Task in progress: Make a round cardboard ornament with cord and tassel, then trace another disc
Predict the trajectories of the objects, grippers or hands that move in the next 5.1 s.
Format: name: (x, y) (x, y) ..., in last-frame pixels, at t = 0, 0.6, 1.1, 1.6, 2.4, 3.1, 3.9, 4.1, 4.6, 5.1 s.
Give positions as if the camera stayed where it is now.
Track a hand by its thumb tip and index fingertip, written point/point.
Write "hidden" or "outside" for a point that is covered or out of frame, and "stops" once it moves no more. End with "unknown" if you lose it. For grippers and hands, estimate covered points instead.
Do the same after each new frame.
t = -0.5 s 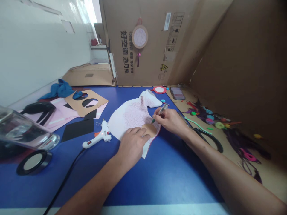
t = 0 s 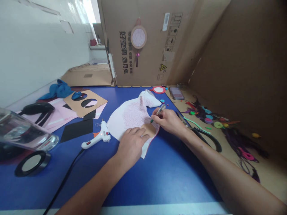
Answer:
clear pen with green grip: (157, 113) (159, 114) (160, 114) (160, 114) (163, 121) (162, 121) (164, 120) (164, 119) (165, 118) (165, 116)
right hand: (153, 116)/(154, 120) (154, 117)/(155, 120) (157, 118)/(157, 121) (156, 117)/(157, 120) (156, 123)/(159, 129) (157, 124)/(160, 130) (157, 122)/(161, 128) (157, 122)/(161, 128) (159, 120)/(162, 125) (158, 117)/(161, 124)

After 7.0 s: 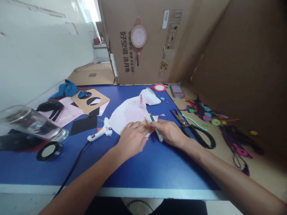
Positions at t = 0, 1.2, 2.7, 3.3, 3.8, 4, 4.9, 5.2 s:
clear pen with green grip: (157, 128) (162, 114) (160, 117) (162, 121) (158, 117) (158, 117) (163, 122) (168, 119)
left hand: (147, 137)/(151, 132) (150, 136)/(154, 127) (151, 137)/(155, 127) (151, 136)/(155, 128) (151, 137)/(154, 127) (151, 137)/(155, 126) (151, 137)/(154, 129) (151, 137)/(154, 129)
right hand: (157, 129)/(151, 130) (155, 116)/(156, 120) (154, 118)/(155, 122) (156, 121)/(157, 125) (152, 118)/(152, 121) (153, 118)/(152, 121) (157, 122)/(156, 125) (159, 120)/(160, 125)

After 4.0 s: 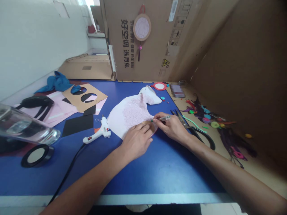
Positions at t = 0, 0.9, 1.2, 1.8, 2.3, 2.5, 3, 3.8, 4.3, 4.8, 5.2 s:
clear pen with green grip: (161, 119) (165, 123) (171, 121) (167, 120) (164, 116) (163, 114) (160, 112) (160, 114) (160, 112) (161, 109) (163, 117)
right hand: (155, 119)/(154, 123) (159, 124)/(158, 126) (162, 122)/(163, 127) (159, 121)/(164, 131) (158, 117)/(162, 125) (157, 116)/(159, 121) (154, 113)/(158, 118) (155, 116)/(159, 122) (154, 114)/(158, 120) (155, 111)/(157, 117) (156, 118)/(157, 122)

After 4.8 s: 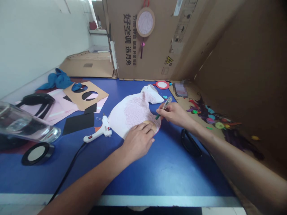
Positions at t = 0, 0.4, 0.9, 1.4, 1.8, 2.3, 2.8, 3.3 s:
clear pen with green grip: (164, 108) (166, 116) (167, 118) (170, 124) (171, 128) (170, 130) (174, 128) (164, 133)
right hand: (157, 111)/(159, 117) (158, 117)/(160, 121) (160, 119)/(160, 122) (162, 125)/(161, 127) (163, 128)/(161, 129) (162, 131)/(159, 131) (165, 129)/(162, 129) (163, 134)/(155, 134)

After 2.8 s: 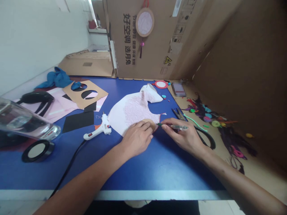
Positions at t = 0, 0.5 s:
clear pen with green grip: (172, 126) (162, 131)
right hand: (164, 126)/(160, 127) (161, 132)/(154, 132)

